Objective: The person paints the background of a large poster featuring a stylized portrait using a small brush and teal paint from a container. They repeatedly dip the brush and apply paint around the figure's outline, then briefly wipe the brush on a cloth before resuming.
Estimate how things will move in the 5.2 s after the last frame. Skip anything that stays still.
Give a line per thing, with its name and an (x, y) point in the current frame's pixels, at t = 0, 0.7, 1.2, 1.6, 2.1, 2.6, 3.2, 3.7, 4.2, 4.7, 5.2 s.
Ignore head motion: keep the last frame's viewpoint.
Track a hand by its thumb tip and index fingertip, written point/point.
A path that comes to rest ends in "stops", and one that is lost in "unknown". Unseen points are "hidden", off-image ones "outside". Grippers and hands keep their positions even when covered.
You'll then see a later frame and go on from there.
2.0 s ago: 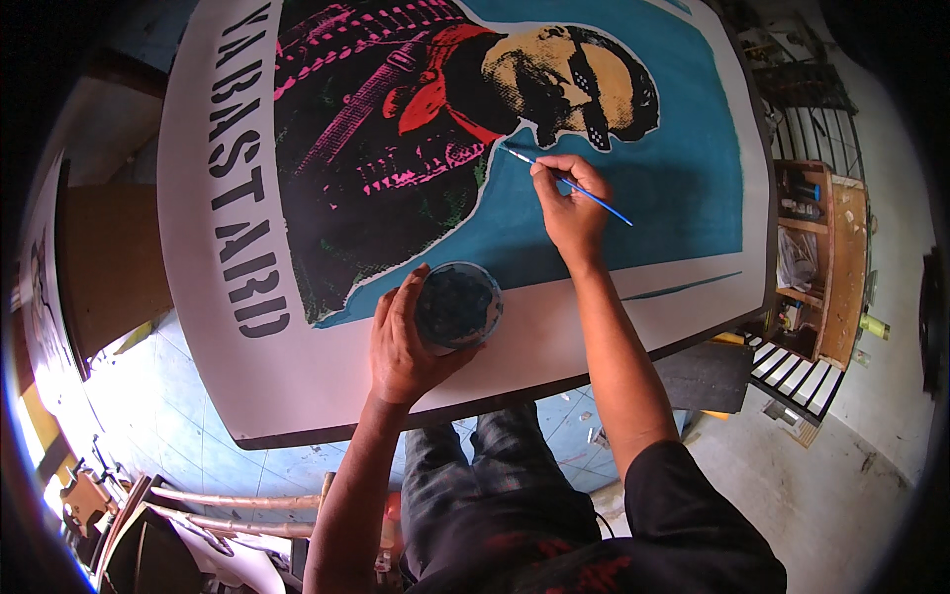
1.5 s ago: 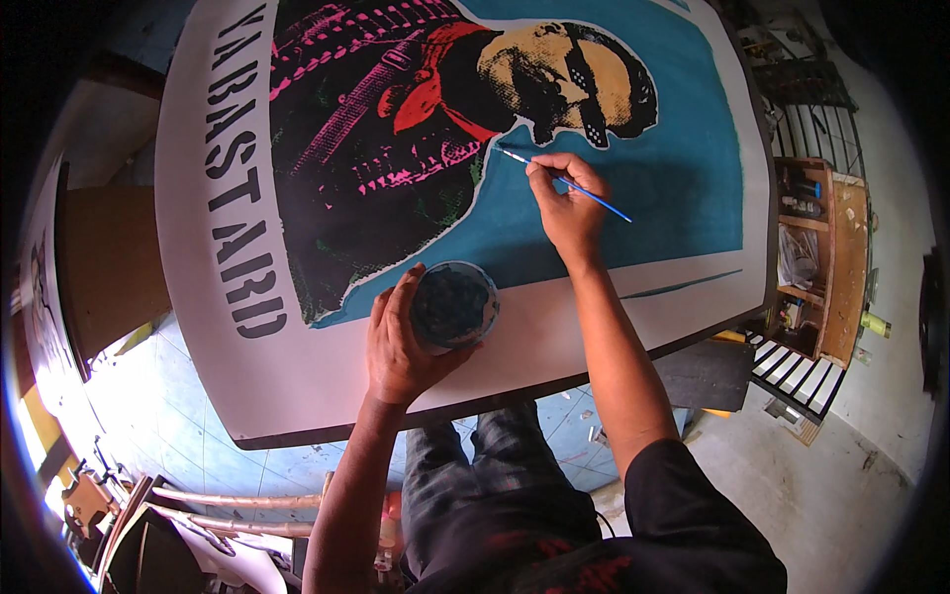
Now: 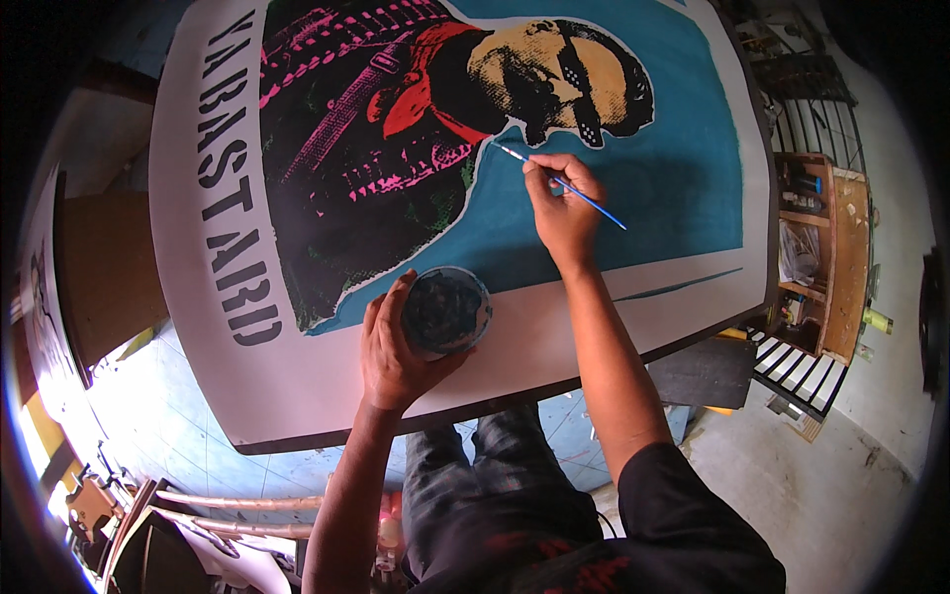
small blue paintbrush: (561, 184) (599, 234) (697, 360) (710, 360) (581, 457) (389, 587) (328, 590) (392, 565) (453, 549) (448, 568) outside
clear container of teal paint: (445, 312) (450, 312) (485, 356) (488, 361) (481, 390) stops
black cloth rag: hidden hidden hidden hidden hidden (437, 521) (437, 521) (437, 521) (434, 521) (452, 543) outside
left hand: (464, 347)/(405, 279) (459, 339)/(407, 273) (491, 356)/(435, 303) (493, 360)/(433, 314) (403, 501)/(362, 511) (540, 551)/(545, 552) (445, 580)/(447, 574) (502, 555)/(508, 549) (436, 528)/(439, 529) (459, 552)/(463, 549) outside
right hand: (530, 163)/(535, 160) (576, 214)/(578, 215) (693, 352)/(686, 349) (716, 353)/(714, 353) (559, 461)/(535, 453) (388, 588)/(386, 586) (329, 593)/(328, 587) (398, 567)/(394, 563) (455, 555)/(453, 554) (449, 571)/(449, 571) outside

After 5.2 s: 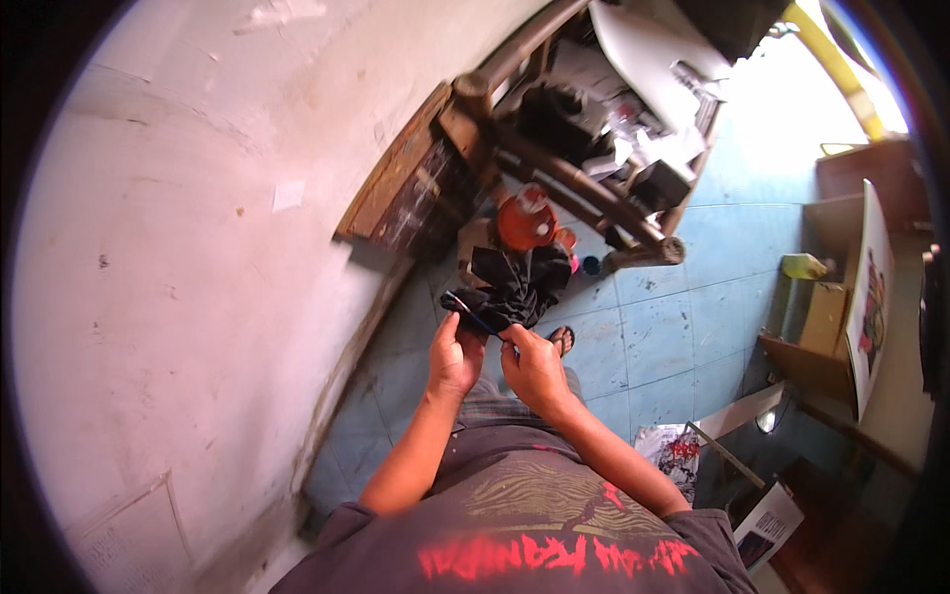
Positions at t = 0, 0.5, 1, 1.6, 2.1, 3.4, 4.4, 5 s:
small blue paintbrush: (487, 325) (464, 391) (550, 482) (561, 522) (545, 495) (521, 466) (523, 480) (570, 548)
black cloth rag: (512, 285) (496, 334) (529, 417) (605, 484) (597, 441) (514, 419) (519, 386) (594, 399)
left hand: (447, 313)/(462, 299) (444, 314)/(467, 320) (517, 389)/(540, 394) (597, 457)/(599, 471) (608, 391)/(608, 413) (530, 412)/(550, 426) (557, 400)/(559, 410) (595, 409)/(587, 408)
right hand: (505, 347)/(503, 337) (467, 412)/(471, 394) (543, 500)/(546, 489) (554, 521)/(564, 516) (534, 508)/(541, 503) (516, 483)/(525, 476) (508, 500)/(515, 494) (553, 559)/(561, 552)

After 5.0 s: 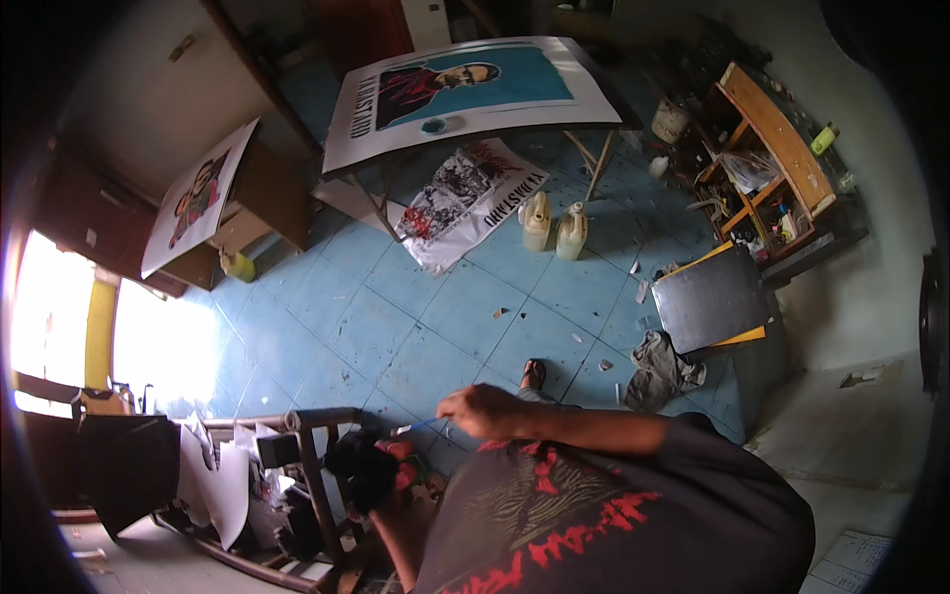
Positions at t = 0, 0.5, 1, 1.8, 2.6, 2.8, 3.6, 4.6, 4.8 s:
small blue paintbrush: (427, 422) (589, 268) (638, 245) (632, 217) (648, 236) (664, 222) hidden (696, 163) (680, 131)
black cloth rag: (361, 466) (412, 448) (402, 342) (376, 315) (436, 286) (467, 289) (515, 316) (513, 327) (500, 308)
left hand: (360, 467)/(373, 459) (394, 430)/(397, 440) (393, 301)/(389, 314) (387, 267)/(387, 284) (442, 229)/(436, 243) (475, 230)/(471, 238) (519, 256)/(514, 271) (493, 270)/(472, 290) (462, 212)/(438, 217)
right hand: (452, 418)/(443, 416) (604, 276)/(602, 272) (635, 253)/(636, 254) (630, 212)/(633, 213) (646, 237)/(647, 239) (663, 224)/(665, 225) (678, 199)/(676, 196) (702, 156)/(701, 161) (687, 129)/(685, 131)

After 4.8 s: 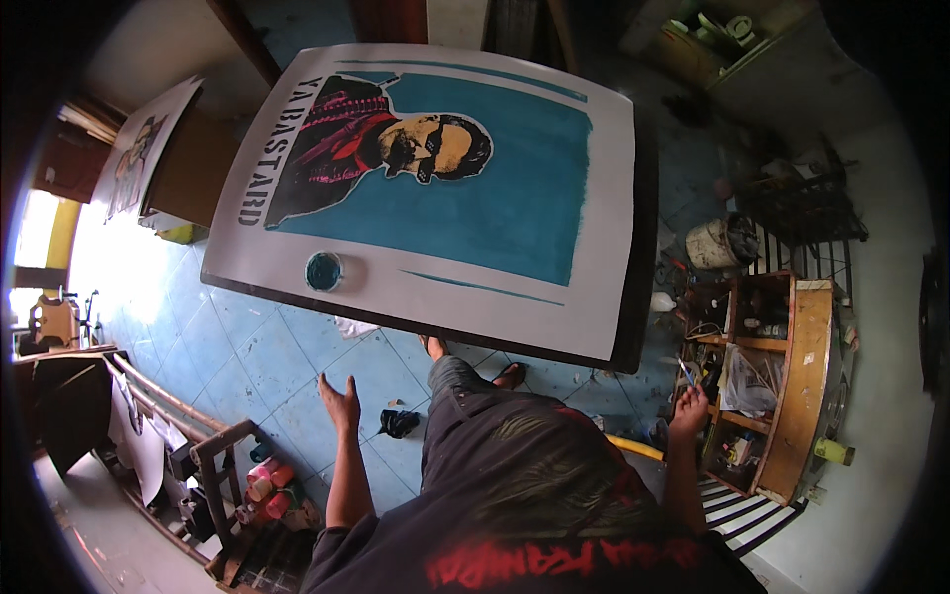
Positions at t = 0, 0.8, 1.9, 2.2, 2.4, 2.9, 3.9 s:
small blue paintbrush: (692, 382) (535, 171) (542, 181) (514, 183) (496, 184) (516, 200) (536, 178)
clear container of teal paint: (324, 272) (324, 272) (327, 269) (326, 271) (375, 228) (477, 200) (389, 235)
left hand: (350, 379)/(323, 373) (419, 315)/(402, 291) (355, 295)/(296, 298) (352, 291)/(297, 291) (403, 262)/(340, 239) (498, 236)/(452, 195) (409, 272)/(344, 260)
right hand: (701, 390)/(697, 386) (529, 171)/(533, 170) (531, 177)/(534, 176) (506, 182)/(506, 182) (489, 183)/(488, 181) (502, 197)/(500, 195) (521, 175)/(525, 174)

